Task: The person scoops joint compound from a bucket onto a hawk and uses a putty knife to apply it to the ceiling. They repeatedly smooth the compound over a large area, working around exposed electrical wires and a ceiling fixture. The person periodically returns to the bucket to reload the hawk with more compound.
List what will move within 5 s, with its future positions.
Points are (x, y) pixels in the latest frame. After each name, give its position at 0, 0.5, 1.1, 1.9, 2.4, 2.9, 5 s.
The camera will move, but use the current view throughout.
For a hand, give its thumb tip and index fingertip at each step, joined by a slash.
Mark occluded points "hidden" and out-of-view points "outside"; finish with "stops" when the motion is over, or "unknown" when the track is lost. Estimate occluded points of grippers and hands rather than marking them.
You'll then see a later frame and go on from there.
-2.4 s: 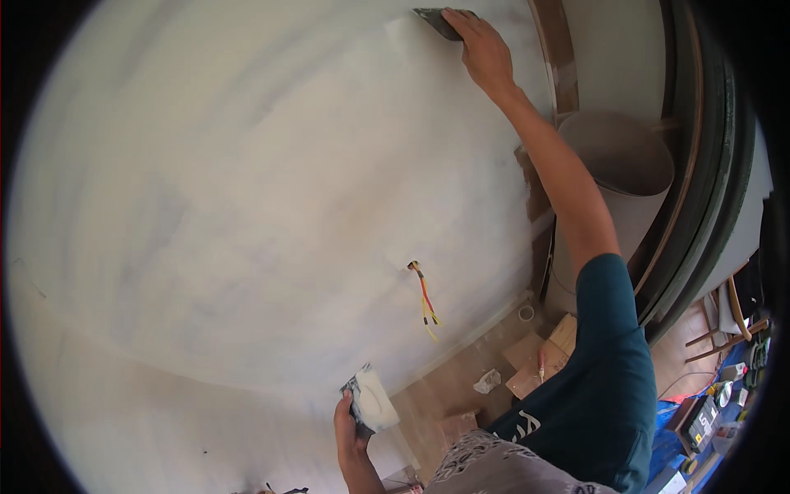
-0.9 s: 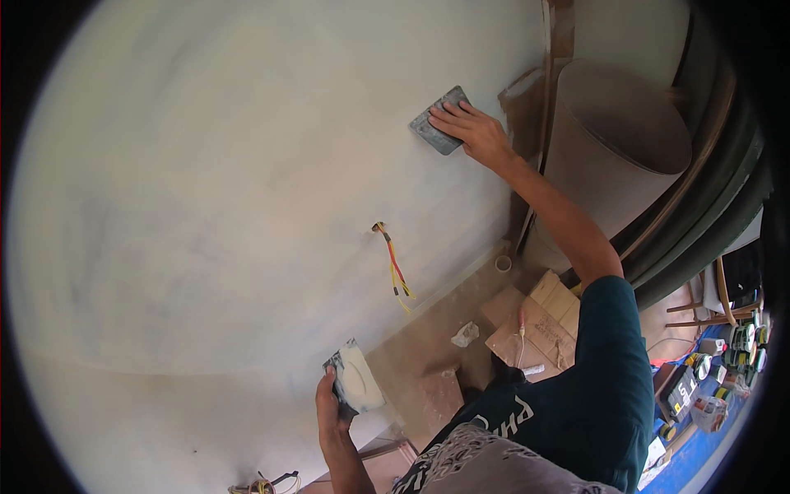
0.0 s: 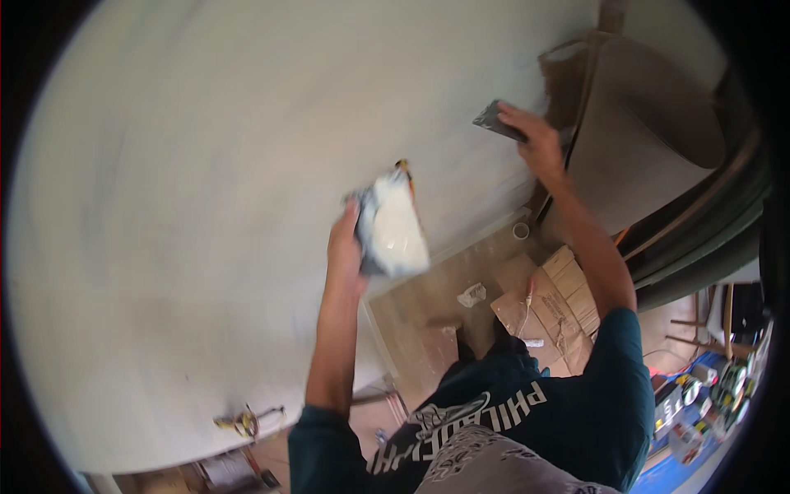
dark metal scraper blade: (499, 120) (460, 174) outside outside (531, 46) (535, 92) (525, 113)
compound-covered metal blade (hawk): (389, 226) (398, 179) (327, 275) (339, 275) (343, 281) (351, 280) (371, 272)
left hand: (352, 203)/(375, 197) (370, 136)/(387, 170) (294, 265)/(318, 256) (309, 262)/(333, 258) (316, 267)/(337, 265) (326, 263)/(345, 263) (343, 254)/(365, 249)
right hand: (519, 139)/(501, 116) (490, 192)/(456, 182) outside outside (543, 64)/(526, 34) (543, 111)/(534, 83) (538, 127)/(520, 107)

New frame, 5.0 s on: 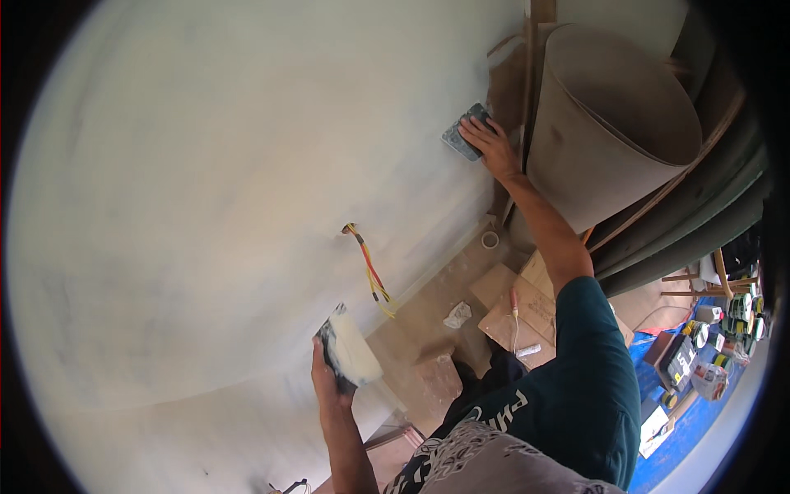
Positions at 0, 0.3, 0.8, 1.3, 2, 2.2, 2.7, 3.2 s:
dark metal scraper blade: (468, 133) (474, 184) (440, 266) (474, 265) (447, 302) (390, 385) (365, 403) (419, 262)
compound-covered metal blade (hawk): (348, 350) (397, 302) (387, 325) (381, 402) (344, 376) (331, 379) (314, 379) (135, 298)
left hand: (315, 340)/(336, 327) (364, 295)/(382, 280) (341, 322)/(357, 301) (350, 406)/(361, 386) (300, 372)/(322, 355) (284, 364)/(315, 364) (292, 364)/(313, 377) (62, 294)/(98, 281)
right hand: (484, 145)/(461, 130) (483, 192)/(472, 177) (476, 272)/(435, 269) (478, 277)/(480, 268) (446, 316)/(441, 302) (419, 379)/(379, 393) (397, 404)/(356, 407) (429, 285)/(418, 272)

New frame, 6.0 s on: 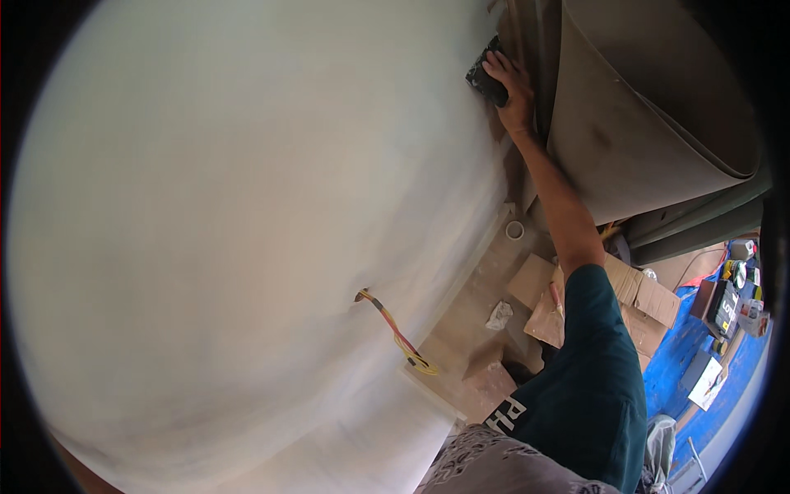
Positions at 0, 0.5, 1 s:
dark metal scraper blade: (489, 73) (507, 118) hidden
right hand: (493, 78)/(486, 65) (514, 132)/(507, 103) unknown

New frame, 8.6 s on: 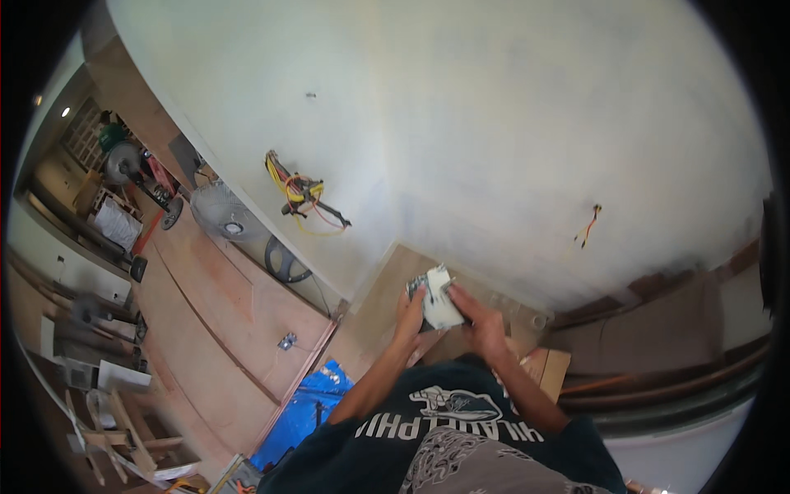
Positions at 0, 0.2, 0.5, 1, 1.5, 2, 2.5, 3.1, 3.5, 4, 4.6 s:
dark metal scraper blade: (458, 305) (470, 327) (447, 337) (476, 325) (428, 268) (433, 320) (485, 250) (526, 281) (480, 297) (457, 221) (459, 11)
compound-covered metal blade (hawk): (433, 299) (434, 294) (420, 319) (397, 315) (401, 286) (382, 238) (450, 244) (500, 287) (444, 250) (330, 192) outside
left hand: (421, 287)/(427, 282) (416, 278)/(422, 271) (409, 308)/(418, 305) (377, 297)/(391, 294) (388, 269)/(396, 252) (360, 232)/(364, 219) (443, 233)/(440, 224) (495, 277)/(487, 273) (431, 242)/(427, 241) (296, 178)/(300, 185) unknown
right hand: (463, 320)/(454, 293) (470, 336)/(468, 317) (458, 337)/(450, 336) (484, 330)/(483, 326) (442, 287)/(419, 267) (447, 322)/(429, 310) (497, 270)/(484, 250) (536, 294)/(521, 277) (499, 299)/(477, 292) (464, 215)/(459, 212) (468, 12)/(458, 4)

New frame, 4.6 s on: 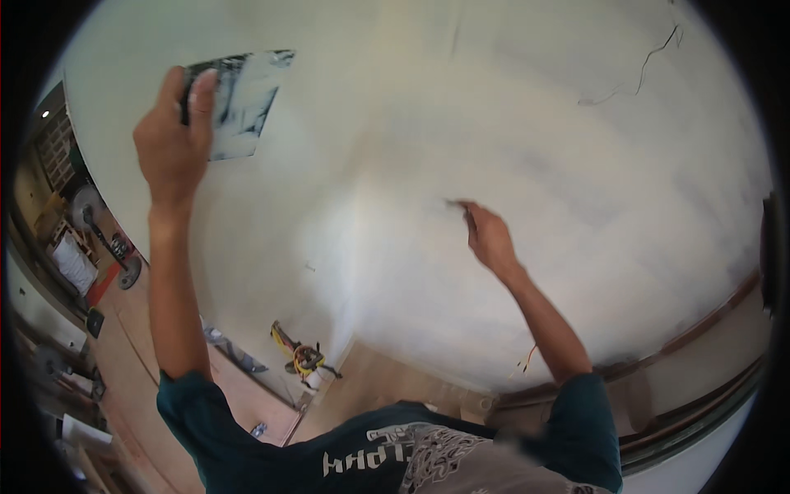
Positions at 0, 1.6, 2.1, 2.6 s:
dark metal scraper blade: (462, 212) (455, 89) (477, 59) (470, 67)
compound-covered metal blade (hawk): (237, 105) (222, 112) (240, 102) (225, 110)
left hand: (212, 79)/(192, 99) (190, 93)/(174, 87) (233, 82)/(201, 93) (193, 94)/(172, 85)
right hand: (469, 216)/(462, 204) (457, 105)/(444, 81) (490, 75)/(473, 52) (480, 81)/(458, 58)

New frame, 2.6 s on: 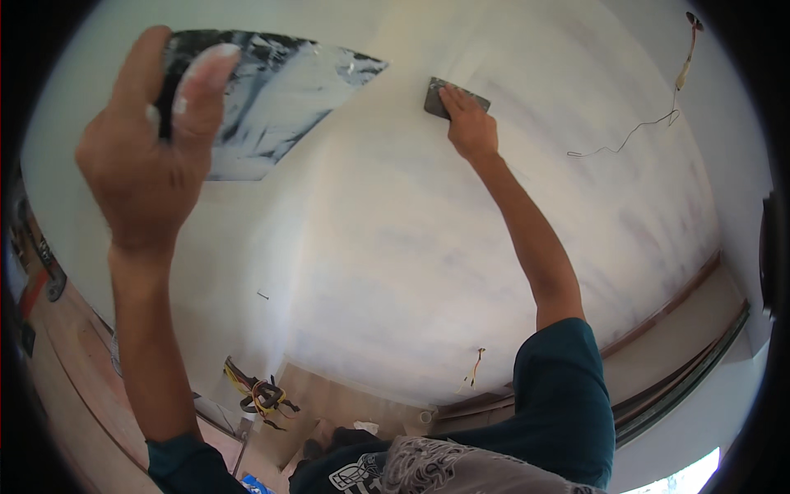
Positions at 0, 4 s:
dark metal scraper blade: (454, 100) (404, 475)
right hand: (461, 115)/(444, 89) (406, 476)/(412, 474)

